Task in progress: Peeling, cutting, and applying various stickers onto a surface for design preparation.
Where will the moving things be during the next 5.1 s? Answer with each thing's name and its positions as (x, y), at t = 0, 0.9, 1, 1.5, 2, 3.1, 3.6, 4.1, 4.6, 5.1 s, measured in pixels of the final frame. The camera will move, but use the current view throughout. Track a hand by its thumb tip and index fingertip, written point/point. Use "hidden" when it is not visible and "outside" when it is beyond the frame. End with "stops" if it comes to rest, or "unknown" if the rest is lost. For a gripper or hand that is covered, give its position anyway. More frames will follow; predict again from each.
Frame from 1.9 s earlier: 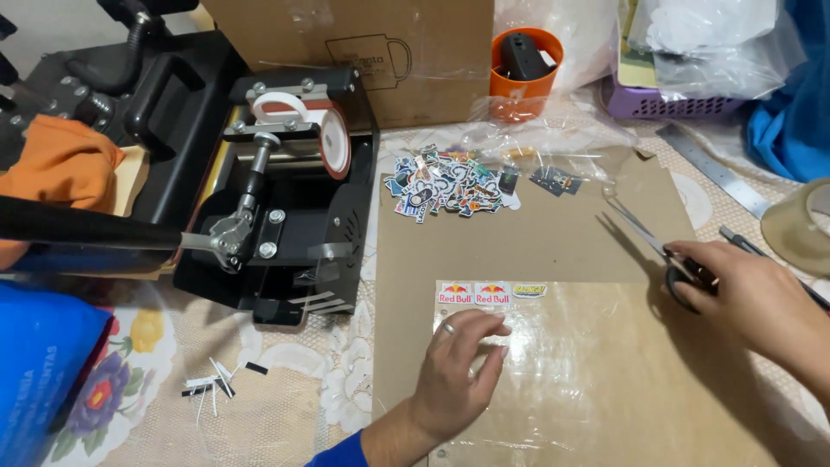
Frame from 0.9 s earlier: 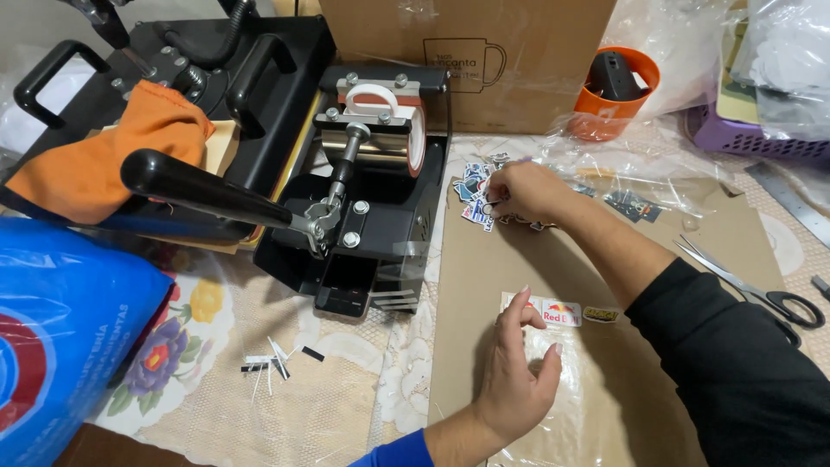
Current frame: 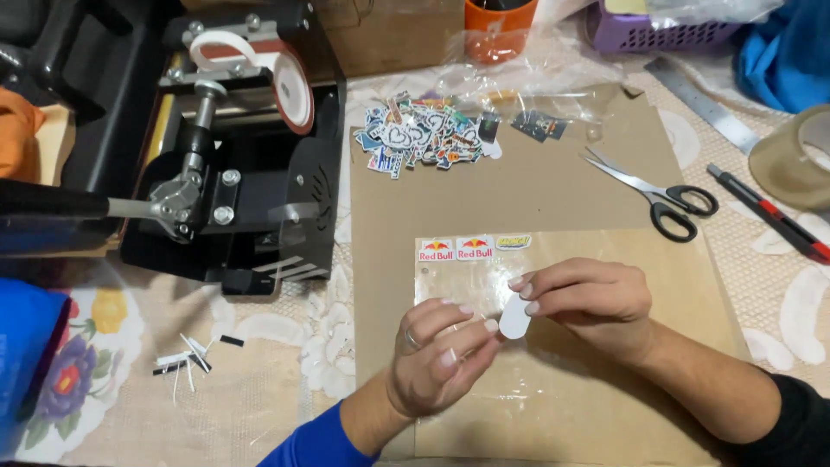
black oval toggle sticker: (515, 317) (511, 344) (510, 344) (506, 345) (502, 339) (504, 309) (506, 329) (505, 332) (509, 337) (496, 303)
left hand: (495, 334)/(460, 347) (493, 355)/(477, 365) (481, 355)/(479, 359) (494, 342)/(452, 289) (493, 337)/(454, 278) (462, 302)/(416, 249) (486, 335)/(450, 309) (486, 335)/(449, 300) (489, 336)/(438, 291) (486, 306)/(451, 245)
right hand: (541, 313)/(533, 311) (532, 337)/(519, 332) (531, 333)/(517, 332) (517, 341)/(514, 335) (512, 335)/(508, 331) (524, 302)/(521, 305) (530, 321)/(515, 318) (519, 332)/(514, 328) (533, 338)/(517, 334) (502, 300)/(502, 294)

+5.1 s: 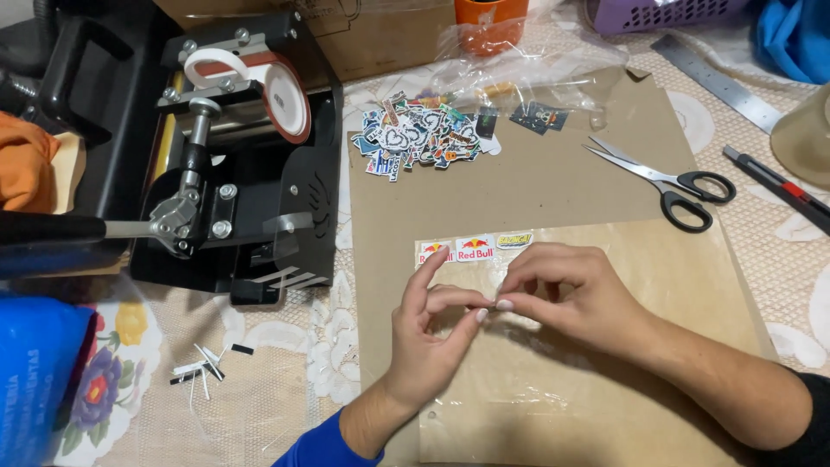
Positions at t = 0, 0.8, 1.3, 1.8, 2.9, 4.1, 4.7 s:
black oval toggle sticker: (494, 306) (541, 280) (552, 248) (551, 249) (541, 243) (549, 244) (549, 244)
left hand: (484, 309)/(445, 249) (531, 282)/(509, 217) (543, 289)/(518, 215) (547, 292)/(531, 225) (517, 266)/(523, 230) (547, 311)/(569, 310) (561, 331)/(548, 328)
right hand: (500, 303)/(500, 297) (553, 277)/(549, 277) (560, 242)/(563, 229) (551, 243)/(571, 216) (554, 245)/(541, 235) (448, 143)/(428, 115) (394, 135)/(371, 88)

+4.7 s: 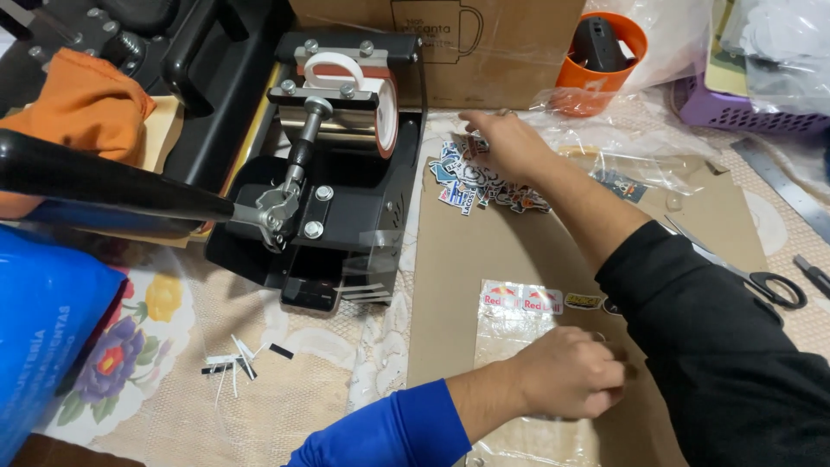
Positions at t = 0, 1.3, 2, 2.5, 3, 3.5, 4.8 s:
small rectangular sticker: hidden (678, 444) outside outside (632, 382) hidden hidden
left hand: (616, 389)/(601, 384) (669, 454)/(669, 447) (651, 446)/(642, 447) (645, 451)/(652, 450) (608, 387)/(609, 370) (600, 384)/(607, 384) (595, 391)/(606, 393)
right hand: (472, 162)/(462, 114) outside outside outside (657, 393)/(658, 348) (579, 203)/(600, 166) (545, 200)/(544, 161)

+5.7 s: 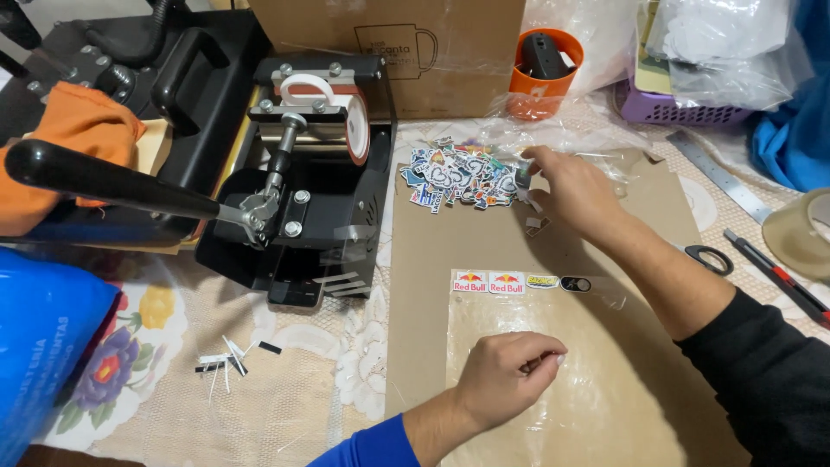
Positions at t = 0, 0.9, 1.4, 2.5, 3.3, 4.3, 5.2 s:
black oval toggle sticker: hidden hidden (523, 166) (550, 350) (553, 361) (554, 329) (541, 321)
left hand: (552, 355)/(561, 356) (548, 357)/(559, 360) (552, 356)/(563, 359) (558, 361)/(552, 331) (564, 375)/(550, 340) (545, 332)/(542, 323) (543, 334)/(542, 332)
right hand: (538, 196)/(527, 158) (466, 198)/(460, 177) (510, 176)/(507, 153) (564, 340)/(568, 306) (549, 387)/(565, 355) (565, 334)/(549, 329) (550, 334)/(546, 330)

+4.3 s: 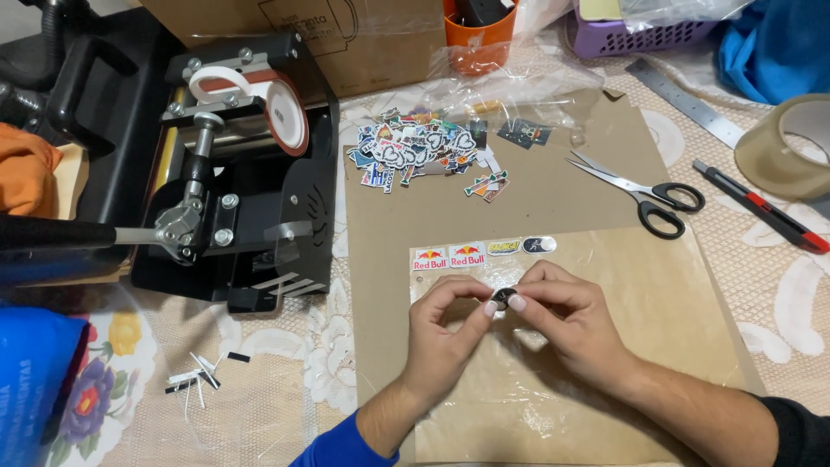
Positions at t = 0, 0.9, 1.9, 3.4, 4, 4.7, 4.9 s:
black oval toggle sticker: (503, 300) (494, 291) (574, 237) (575, 234) (563, 241) stops
strip of clear tape: (288, 231) (288, 231) (288, 231) (288, 231) (288, 231) (269, 233) (281, 227)
left hand: (492, 304)/(489, 295) (494, 306)/(492, 304) (559, 276)/(549, 235) (558, 280)/(558, 246) (550, 291)/(551, 248) (230, 236)/(248, 222) (246, 212)/(260, 241)
right hand: (515, 303)/(501, 299) (504, 304)/(502, 300) (584, 237)/(581, 209) (586, 241)/(584, 210) (579, 227)/(587, 210) (573, 227)/(577, 219) (572, 228)/(575, 220)

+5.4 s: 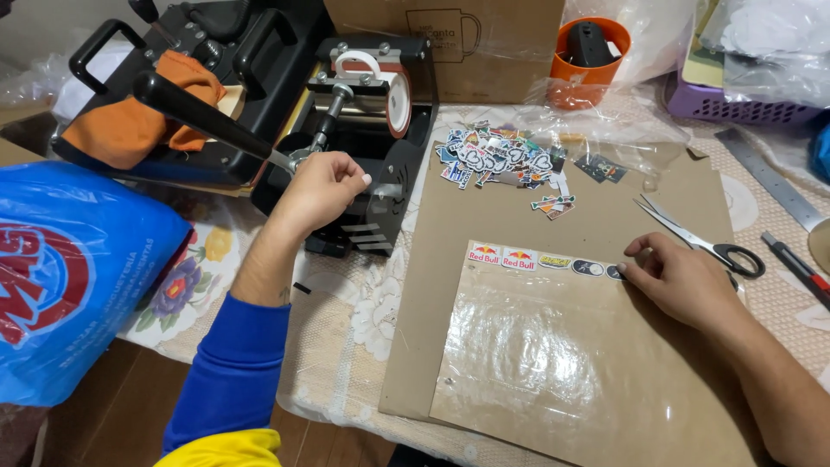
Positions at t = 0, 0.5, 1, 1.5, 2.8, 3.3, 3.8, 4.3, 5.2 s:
black oval toggle sticker: (616, 271) (634, 266) stops
strip of clear tape: (384, 189) (568, 243) (642, 264) (642, 268) (677, 287) (642, 305) (654, 297) (640, 300) (623, 287)
left hand: (367, 176)/(361, 190) (541, 235)/(531, 243) (621, 265)/(612, 267) (619, 255)/(611, 260) (589, 276)/(607, 301) (595, 296)/(597, 312) (595, 298)/(596, 308) (603, 297)/(602, 304) (590, 283)/(596, 233)
right hand: (625, 266)/(631, 260) (645, 244)/(646, 246) (690, 273)/(668, 261) (674, 282)/(674, 276) (693, 293)/(702, 292) (650, 314)/(654, 313) (658, 307)/(665, 307) (647, 312)/(649, 312) (644, 311)/(661, 290)

